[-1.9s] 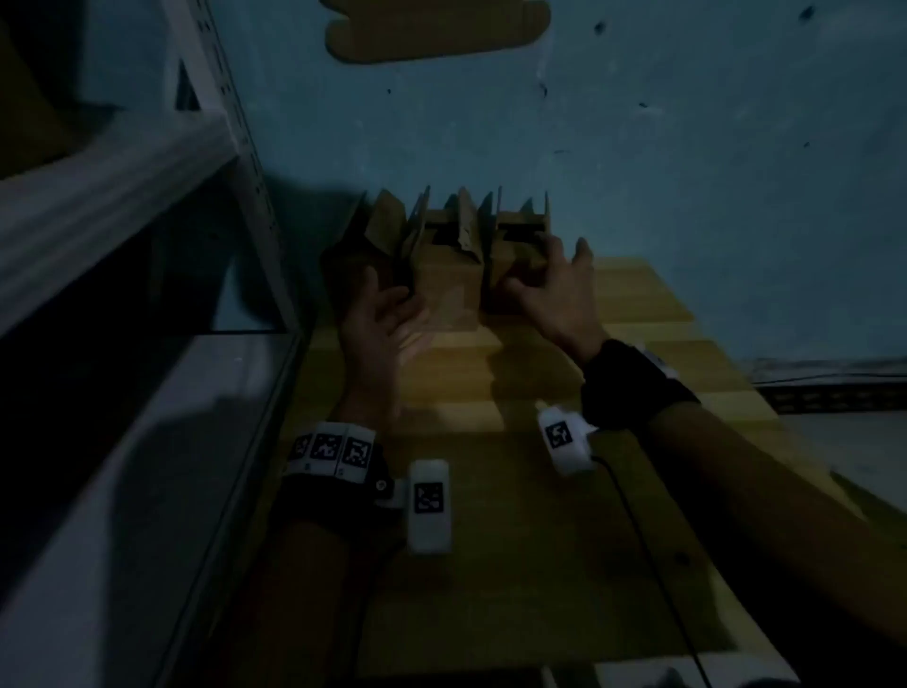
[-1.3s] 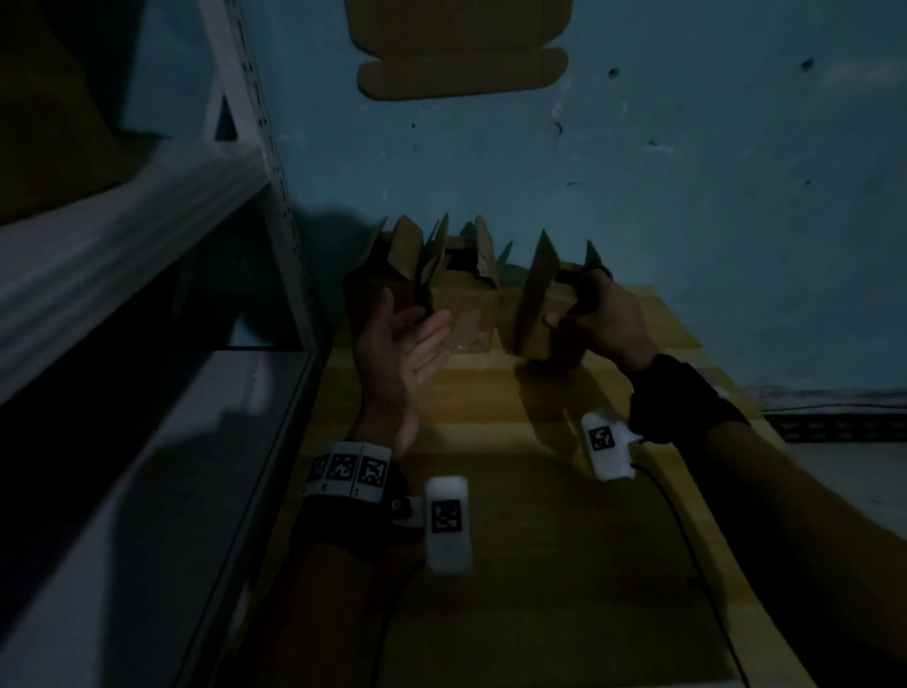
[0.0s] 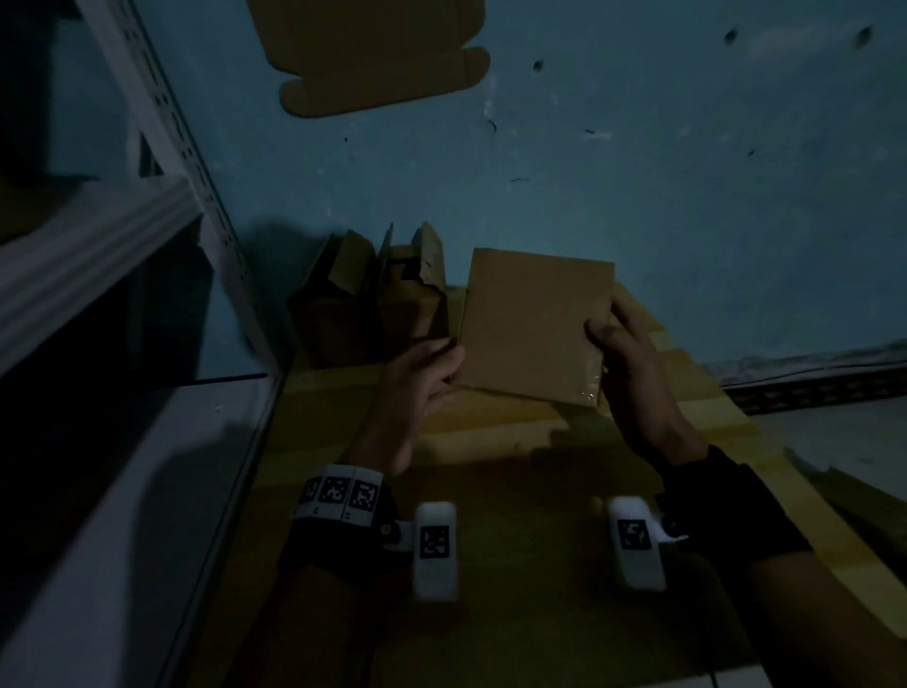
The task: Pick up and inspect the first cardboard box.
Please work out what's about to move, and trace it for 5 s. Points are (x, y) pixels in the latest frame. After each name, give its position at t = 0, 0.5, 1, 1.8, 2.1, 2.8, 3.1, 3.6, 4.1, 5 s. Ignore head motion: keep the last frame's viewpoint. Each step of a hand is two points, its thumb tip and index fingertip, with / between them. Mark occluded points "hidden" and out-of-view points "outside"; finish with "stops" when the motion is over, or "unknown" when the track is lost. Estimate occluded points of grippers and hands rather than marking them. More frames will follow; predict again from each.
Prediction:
small brown cardboard box: (536, 326) (525, 331) (524, 345) (529, 343) (522, 345) (541, 329) (535, 330) (526, 333) stops
left hand: (461, 351)/(459, 340) (494, 371)/(453, 314) (485, 386)/(466, 330) (476, 392)/(459, 368) (468, 393)/(458, 382) (479, 370)/(464, 357) (489, 387)/(484, 347) (472, 380)/(469, 363) (478, 371)/(459, 376) (459, 385)/(453, 388)
right hand: (587, 319)/(600, 292) (574, 319)/(552, 313) (529, 345)/(581, 291) (545, 330)/(598, 303) (530, 333)/(595, 301) (566, 310)/(588, 315) (566, 316)/(591, 313) (555, 318)/(584, 313) (531, 326)/(589, 302) (508, 335)/(596, 298)

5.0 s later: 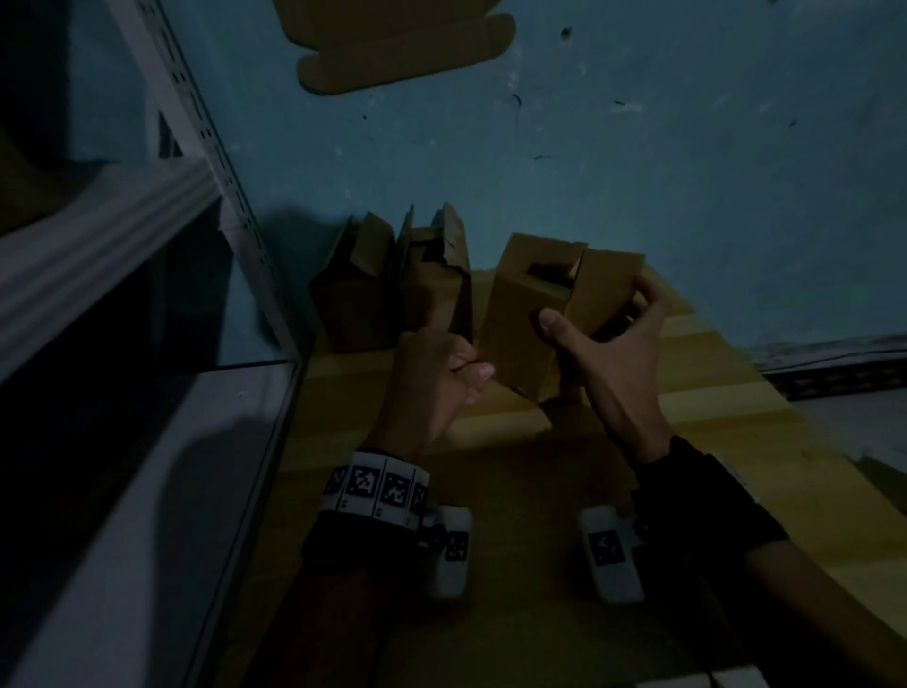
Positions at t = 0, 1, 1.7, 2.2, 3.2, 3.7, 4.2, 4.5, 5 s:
small brown cardboard box: (553, 315) (529, 337) (552, 311) (552, 305) (553, 312) (546, 306) (554, 311) (542, 319) (541, 317)
left hand: (487, 367)/(481, 370) (507, 384)/(472, 319) (513, 367)/(499, 349) (483, 357)/(487, 367) (493, 363)/(485, 352) (470, 342)/(468, 363) (474, 337)/(478, 343) (508, 356)/(480, 334) (492, 340)/(487, 338)
right hand: (541, 314)/(631, 276) (552, 322)/(611, 285) (526, 331)/(619, 266) (524, 320)/(618, 272) (530, 326)/(619, 271) (521, 325)/(612, 274) (537, 322)/(601, 285) (529, 334)/(596, 278) (530, 335)/(594, 281)

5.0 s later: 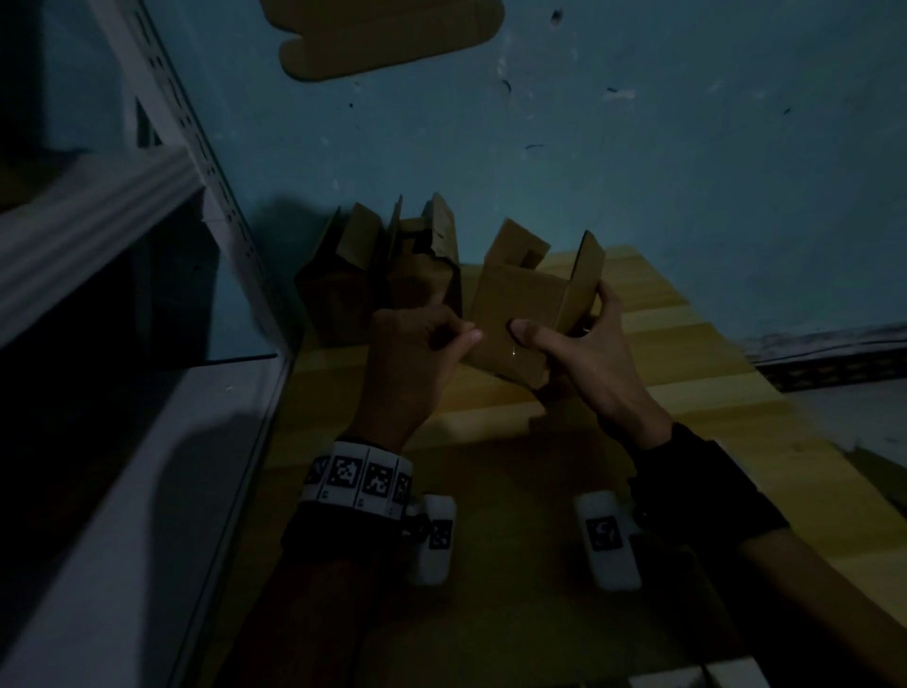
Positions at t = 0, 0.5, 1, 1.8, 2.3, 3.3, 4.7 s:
small brown cardboard box: (529, 309) (524, 312) (530, 309) (532, 303) (530, 335) (553, 319) (574, 290)
left hand: (478, 332)/(474, 331) (464, 329)/(464, 328) (479, 331)/(464, 320) (482, 331)/(475, 308) (486, 359)/(484, 342) (500, 345)/(479, 359) (527, 356)/(482, 310)
right hand: (516, 327)/(583, 272) (515, 329)/(582, 274) (525, 323)/(586, 276) (514, 346)/(527, 299) (556, 281)/(595, 303) (537, 326)/(546, 327) (578, 307)/(557, 293)

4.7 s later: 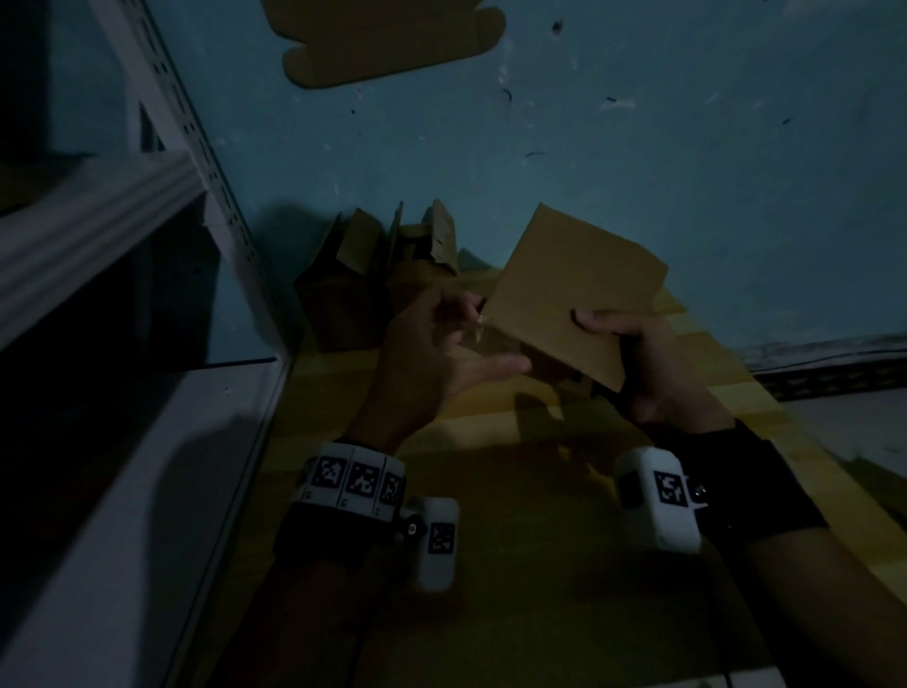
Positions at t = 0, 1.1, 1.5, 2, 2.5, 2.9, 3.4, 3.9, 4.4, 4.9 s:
small brown cardboard box: (572, 298) (560, 296) (541, 290) (545, 304) (545, 306) (542, 306) (537, 307) (549, 306) (540, 304) (537, 309)
left hand: (525, 364)/(480, 317) (451, 308)/(437, 310) (449, 297)/(461, 299) (503, 337)/(478, 316) (497, 324)/(476, 340) (476, 327)/(461, 341) (457, 330)/(451, 338) (510, 365)/(485, 363) (515, 356)/(485, 361) (498, 360)/(479, 372)
right hand: (576, 315)/(556, 301) (575, 321)/(553, 300) (566, 316)/(543, 313) (529, 310)/(578, 294) (525, 318)/(578, 289) (530, 320)/(574, 291) (526, 329)/(572, 289) (536, 318)/(567, 290) (518, 321)/(571, 294) (498, 336)/(533, 314)

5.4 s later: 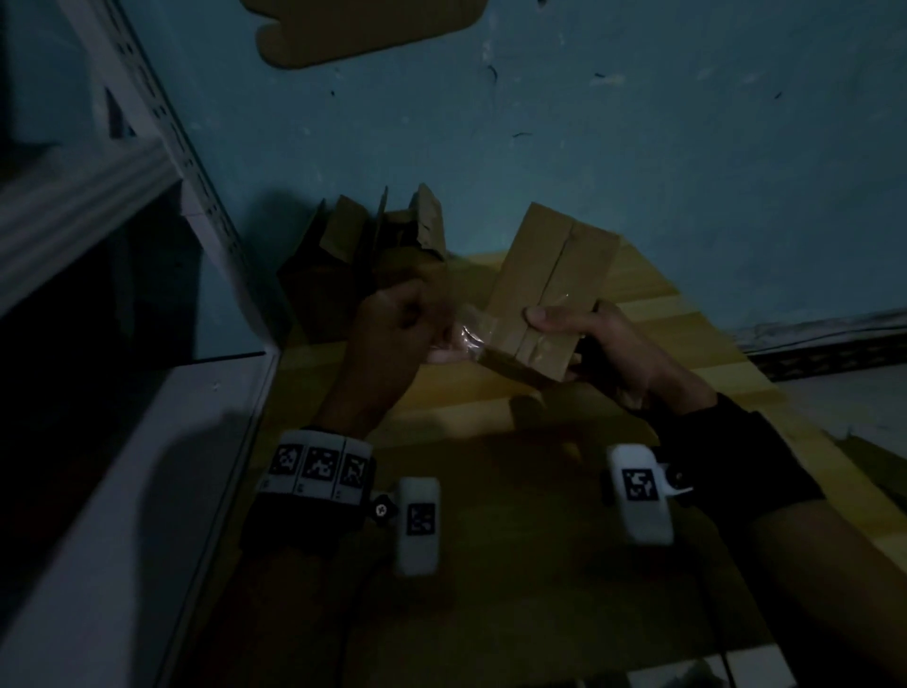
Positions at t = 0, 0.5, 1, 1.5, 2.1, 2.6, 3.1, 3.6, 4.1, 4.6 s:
small brown cardboard box: (550, 292) (554, 292) (546, 292) (550, 301) (549, 291) (549, 291) (619, 257) (562, 288) (526, 303) (521, 315)
strip of clear tape: (473, 332) (481, 334) (480, 360) (475, 352) (487, 323) (480, 331) (319, 334) (351, 347) (382, 359) (412, 371)
left hand: (446, 305)/(452, 327) (473, 316)/(482, 320) (487, 344)/(465, 345) (467, 339)/(465, 334) (445, 339)/(461, 325) (433, 359)/(449, 349) (342, 355)/(361, 359) (407, 380)/(368, 377) (324, 350)/(330, 373) (406, 365)/(414, 353)
right hand: (530, 319)/(523, 302) (537, 310)/(546, 286) (519, 310)/(540, 285) (542, 299)/(522, 309) (561, 278)/(527, 298) (568, 277)/(531, 295) (664, 230)/(602, 238) (599, 255)/(551, 272) (557, 274)/(516, 290) (528, 289)/(490, 310)

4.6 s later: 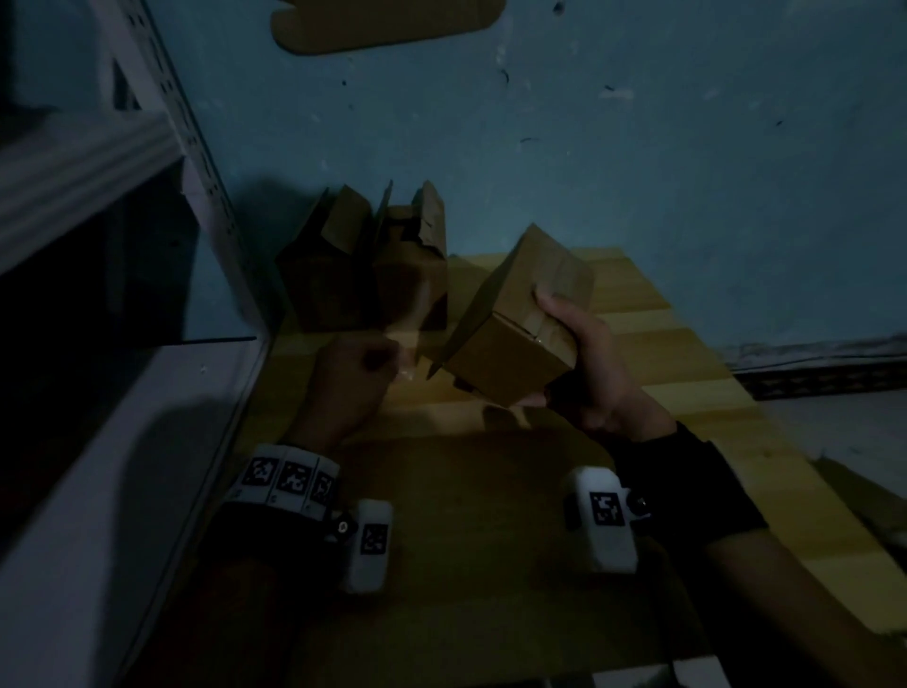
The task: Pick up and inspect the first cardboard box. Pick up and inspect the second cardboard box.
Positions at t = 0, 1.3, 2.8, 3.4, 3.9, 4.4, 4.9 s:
small brown cardboard box: (517, 318) (498, 324) (492, 329) (494, 307) (469, 323) (471, 325) (468, 302)
left hand: (400, 360)/(409, 348) (378, 355)/(382, 347) (374, 347)/(365, 333) (448, 303)/(450, 305) (476, 310)/(463, 321) (469, 321)/(430, 297) (452, 307)/(430, 283)
right hand: (526, 292)/(487, 311) (510, 302)/(476, 323) (500, 312)/(475, 331) (496, 304)/(493, 305) (496, 310)/(475, 309) (502, 315)/(497, 293) (519, 345)/(498, 298)

